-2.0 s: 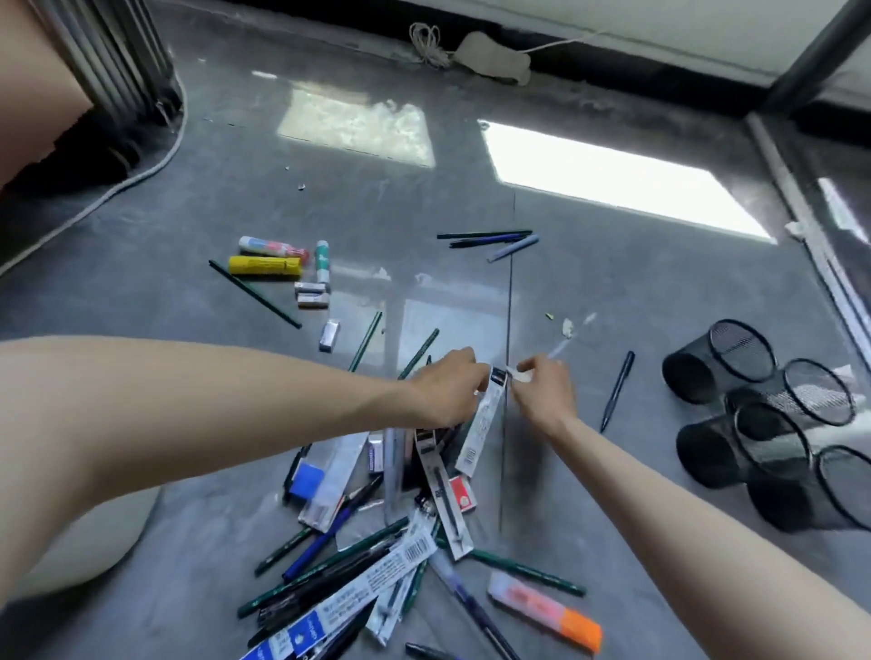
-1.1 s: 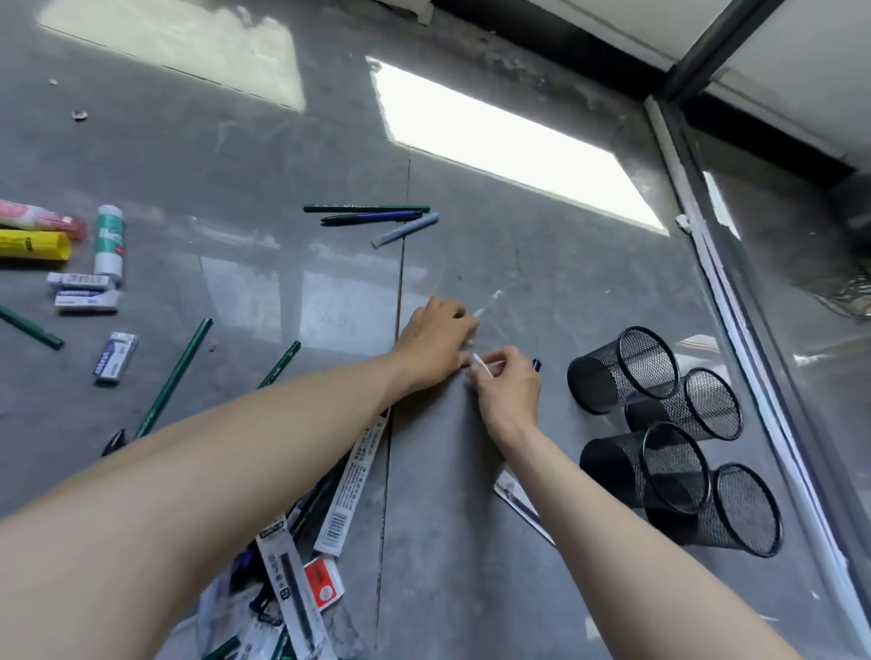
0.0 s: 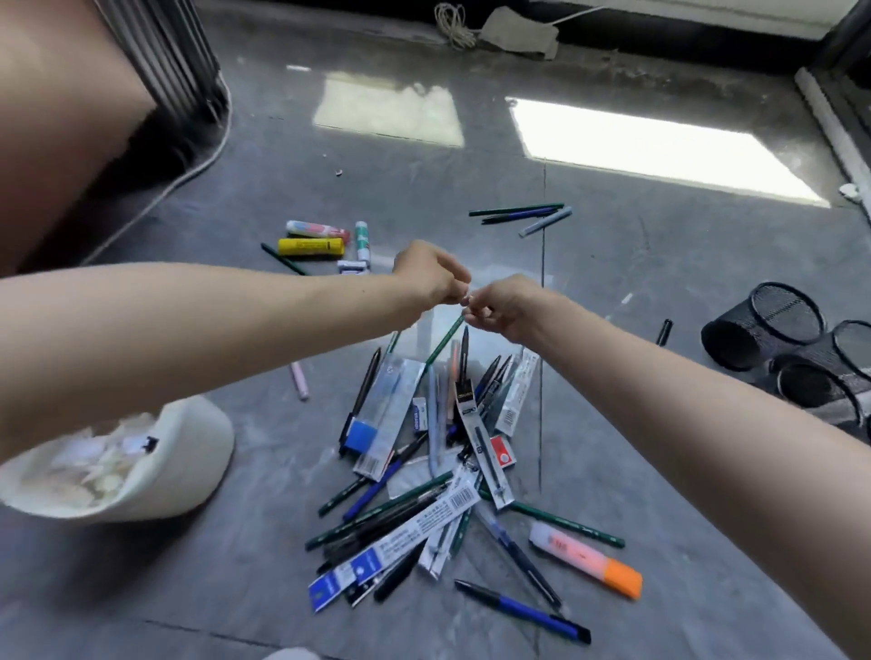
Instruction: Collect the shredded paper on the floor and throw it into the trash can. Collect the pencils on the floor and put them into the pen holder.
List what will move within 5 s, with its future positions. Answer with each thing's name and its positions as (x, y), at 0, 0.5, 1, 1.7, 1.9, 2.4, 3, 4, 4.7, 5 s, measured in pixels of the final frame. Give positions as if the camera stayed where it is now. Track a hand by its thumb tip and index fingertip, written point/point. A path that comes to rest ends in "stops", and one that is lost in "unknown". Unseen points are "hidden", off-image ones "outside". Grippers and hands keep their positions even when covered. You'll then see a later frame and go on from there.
white paper scraps: (467, 299) (172, 346) (89, 406) hidden hidden hidden hidden hidden hidden hidden
small white trash can: (129, 463) (129, 463) (129, 463) (73, 431) (61, 415) (113, 428) stops
black mesh pen holder: (803, 391) (803, 391) (803, 391) (803, 391) (803, 391) (803, 391) (803, 391) (612, 358) (618, 344) (618, 344)
black ballpoint pen: (664, 333) (664, 333) (664, 333) (664, 333) (664, 333) (664, 333) (664, 333) (664, 333) (664, 333) (605, 297)
left hand: (460, 297)/(461, 285) (160, 371)/(169, 364) (68, 418)/(98, 408) (134, 449)/(111, 408) (94, 440)/(93, 404) (203, 342)/(230, 322) (588, 355)/(599, 353) (509, 353)/(518, 353) (496, 280)/(496, 267) (508, 252)/(506, 220)
right hand: (471, 311)/(465, 303) (186, 344)/(181, 329) (89, 408)/(58, 421) (179, 394)/(129, 374) (189, 398)/(118, 379) (274, 353)/(264, 351) (679, 390)/(671, 384) (608, 387)/(581, 371) (529, 327)/(538, 310) (543, 299)/(565, 288)

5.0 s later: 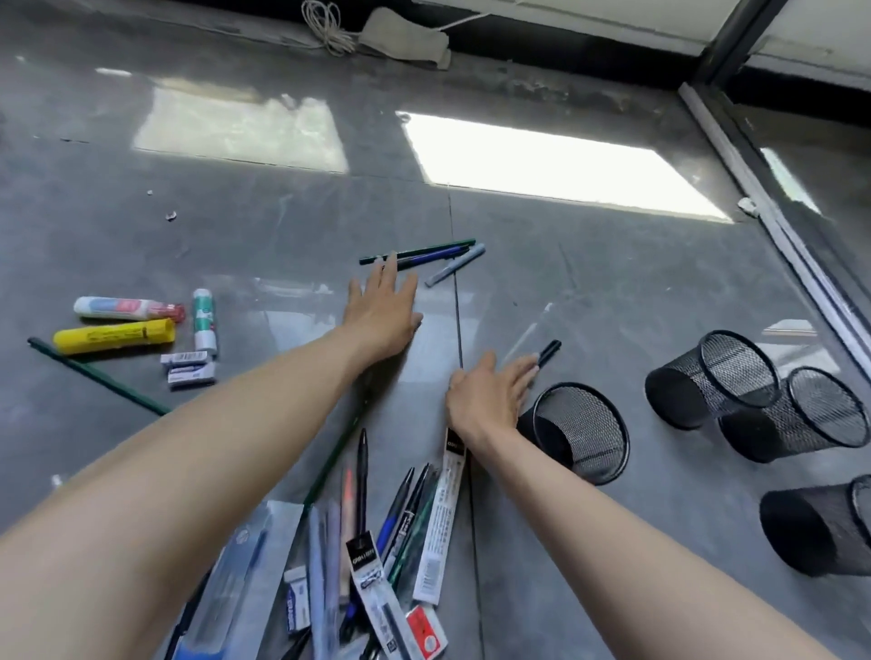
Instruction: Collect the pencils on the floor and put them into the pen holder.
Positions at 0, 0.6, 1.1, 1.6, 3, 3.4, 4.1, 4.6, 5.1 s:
bunch of green pencils: hidden hidden hidden hidden (427, 517) (483, 519) outside (588, 640) (438, 652)
bunch of blue and black ballpoint pens: (438, 260) (446, 278) (426, 416) (423, 507) (405, 489) stops
black ballpoint pen: (540, 361) (489, 345) (457, 460) hidden hidden hidden hidden hidden hidden
left hand: (417, 310)/(411, 268) (415, 293)/(427, 280) (382, 436)/(400, 422) (381, 529)/(382, 502) (397, 522)/(392, 541) (486, 620)/(459, 632) (446, 618)/(430, 608) (419, 501)/(410, 522) (417, 526)/(398, 538)
right hand: (466, 372)/(492, 351) (467, 397)/(472, 355) (427, 508)/(429, 460) (475, 532)/(461, 519) (425, 472)/(411, 512) (459, 462)/(444, 484) outside (516, 617)/(544, 650) (391, 569)/(354, 604)

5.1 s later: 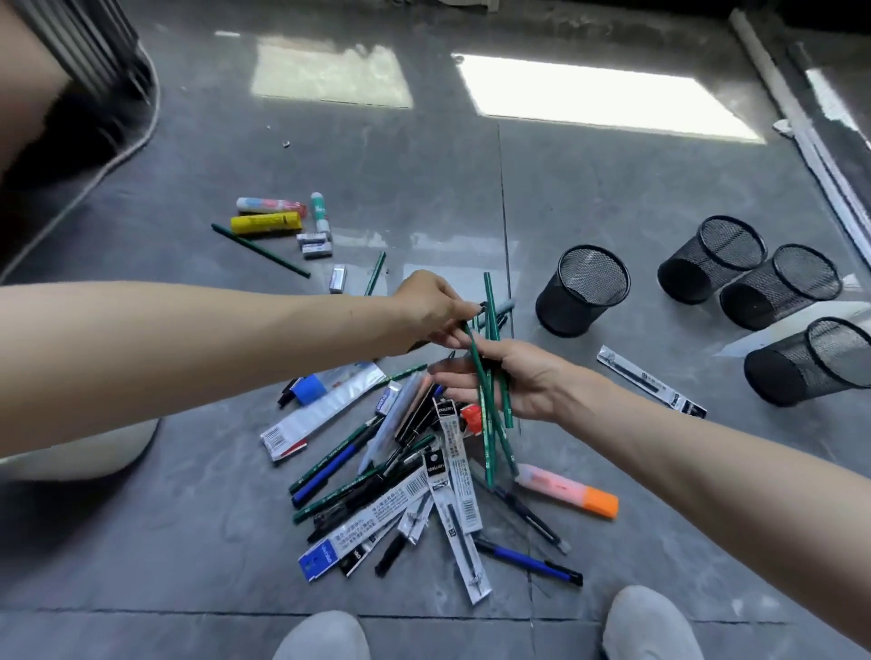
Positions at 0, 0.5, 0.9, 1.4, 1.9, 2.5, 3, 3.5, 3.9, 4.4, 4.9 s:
bunch of green pencils: (491, 378) (445, 397) (422, 427) (466, 392) (429, 406) (457, 412) (458, 384) (442, 375) (443, 371) (438, 358) (461, 365)
left hand: (479, 309)/(467, 314) (353, 449)/(345, 445) (337, 463)/(315, 466) (388, 451)/(369, 461) (431, 399)/(427, 429) (388, 364)/(384, 360) (407, 339)/(396, 347) (354, 308)/(344, 308) (358, 329)/(355, 327) (294, 264)/(295, 268) (283, 259)/(295, 259)
right hand: (463, 335)/(442, 346) (427, 432)/(434, 424) (427, 439)/(430, 434) (423, 408)/(446, 409) (375, 372)/(383, 403) (423, 356)/(420, 387) (409, 341)/(417, 365) (403, 337)/(413, 361) (405, 332)/(407, 354) (396, 328)/(403, 345) (424, 327)/(428, 340)

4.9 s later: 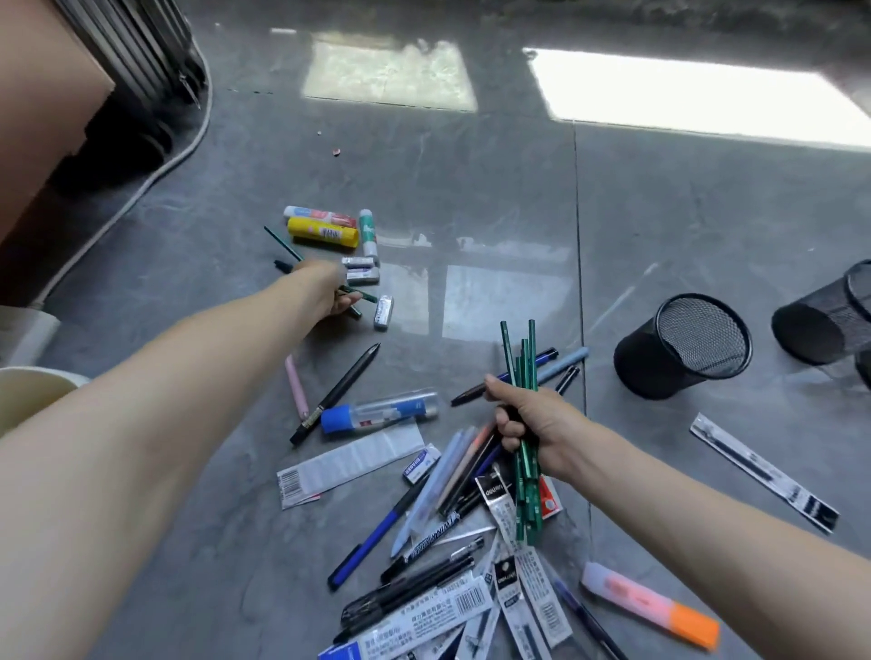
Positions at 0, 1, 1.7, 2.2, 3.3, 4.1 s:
bunch of green pencils: (524, 433) (491, 358) (471, 279) (469, 306) (748, 238) (758, 252)
left hand: (325, 285)/(338, 286) (472, 370)/(474, 378) (466, 332)/(462, 322) (466, 342)/(485, 308) (733, 289)/(721, 284) (689, 312)/(699, 296)
right hand: (481, 380)/(485, 398) (452, 322)/(463, 338) (435, 267)/(439, 275) (427, 303)/(441, 304) (726, 183)/(697, 216) (738, 198)/(723, 234)

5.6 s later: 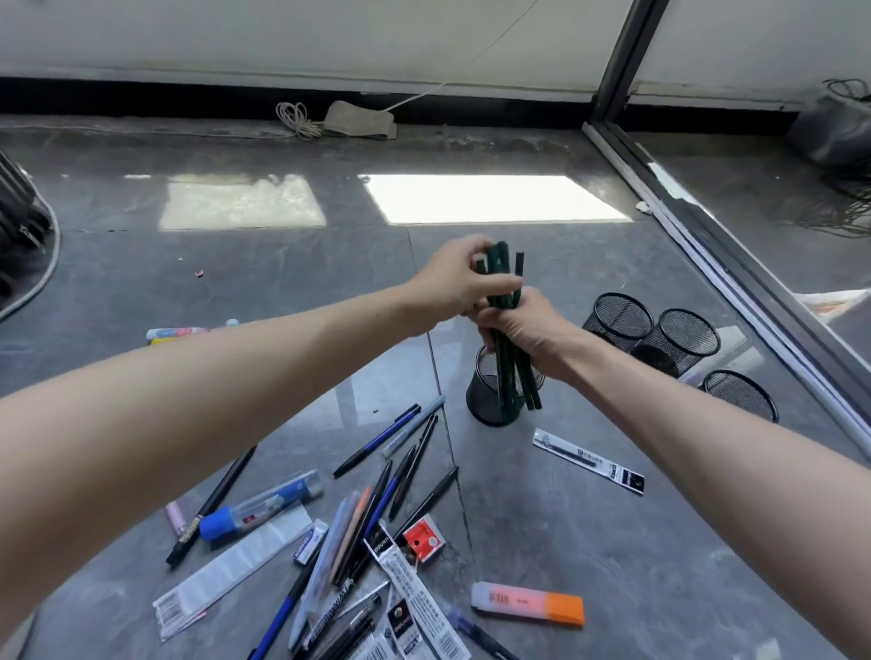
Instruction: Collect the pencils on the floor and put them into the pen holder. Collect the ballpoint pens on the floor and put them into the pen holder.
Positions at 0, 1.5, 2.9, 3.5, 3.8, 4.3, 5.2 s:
black mesh pen holder: (501, 385) (501, 385) (504, 336) stops
black mesh pen holder: (615, 325) (615, 325) (551, 377) (483, 396) stops
bunch of green pencils: (506, 327) (494, 302) stops
bunch of blue and black ballpoint pens: (392, 434) (392, 434) (392, 434) (392, 434) (392, 434) (373, 440) (390, 455)
left hand: (520, 280)/(508, 263) (487, 338)/(466, 327) (429, 395)/(442, 390) (365, 451)/(374, 451) (347, 453)/(354, 446) (350, 461)/(346, 449) (373, 435)/(370, 434)
right hand: (472, 321)/(473, 319) (516, 348)/(524, 319) (540, 402)/(538, 397) (478, 423)/(476, 429) (438, 465)/(429, 455) (426, 455)/(408, 440) (381, 464)/(410, 468)

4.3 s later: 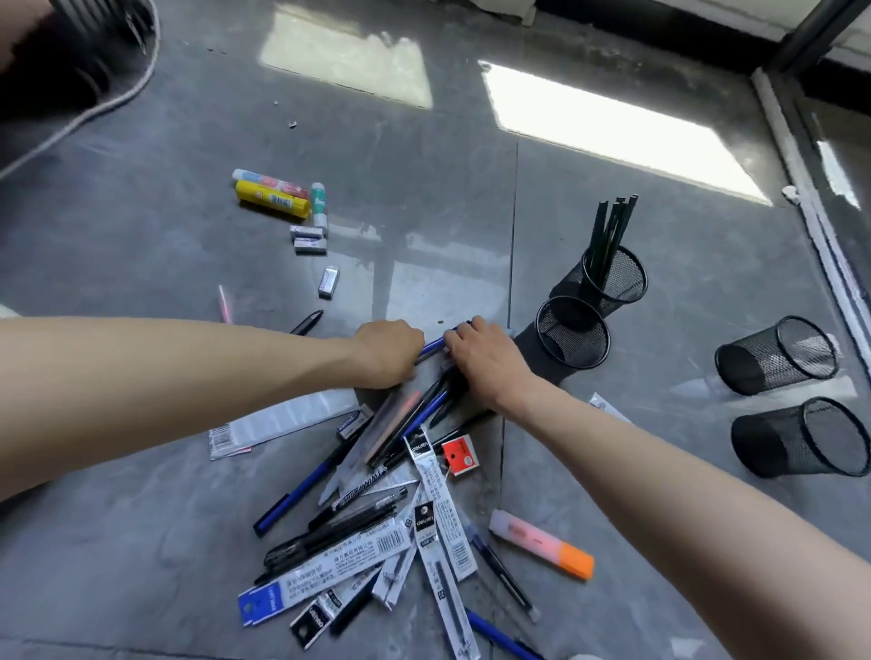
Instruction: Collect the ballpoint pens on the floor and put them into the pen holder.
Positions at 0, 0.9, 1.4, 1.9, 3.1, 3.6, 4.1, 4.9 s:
bunch of blue and black ballpoint pens: (435, 347) (457, 375) (431, 383) (450, 383) (541, 415) (548, 417) (515, 435) (513, 439)
left hand: (405, 360)/(403, 348) (445, 342)/(442, 339) (421, 303)/(415, 315) (457, 311)/(448, 317) (444, 398)/(435, 396) (449, 381)/(430, 386) (459, 359)/(471, 387) (402, 419)/(403, 409)
right hand: (480, 378)/(466, 358) (440, 372)/(471, 385) (450, 364)/(432, 342) (442, 353)/(425, 349) (517, 426)/(517, 439) (516, 424)/(513, 442) (473, 349)/(457, 388) (458, 392)/(479, 416)

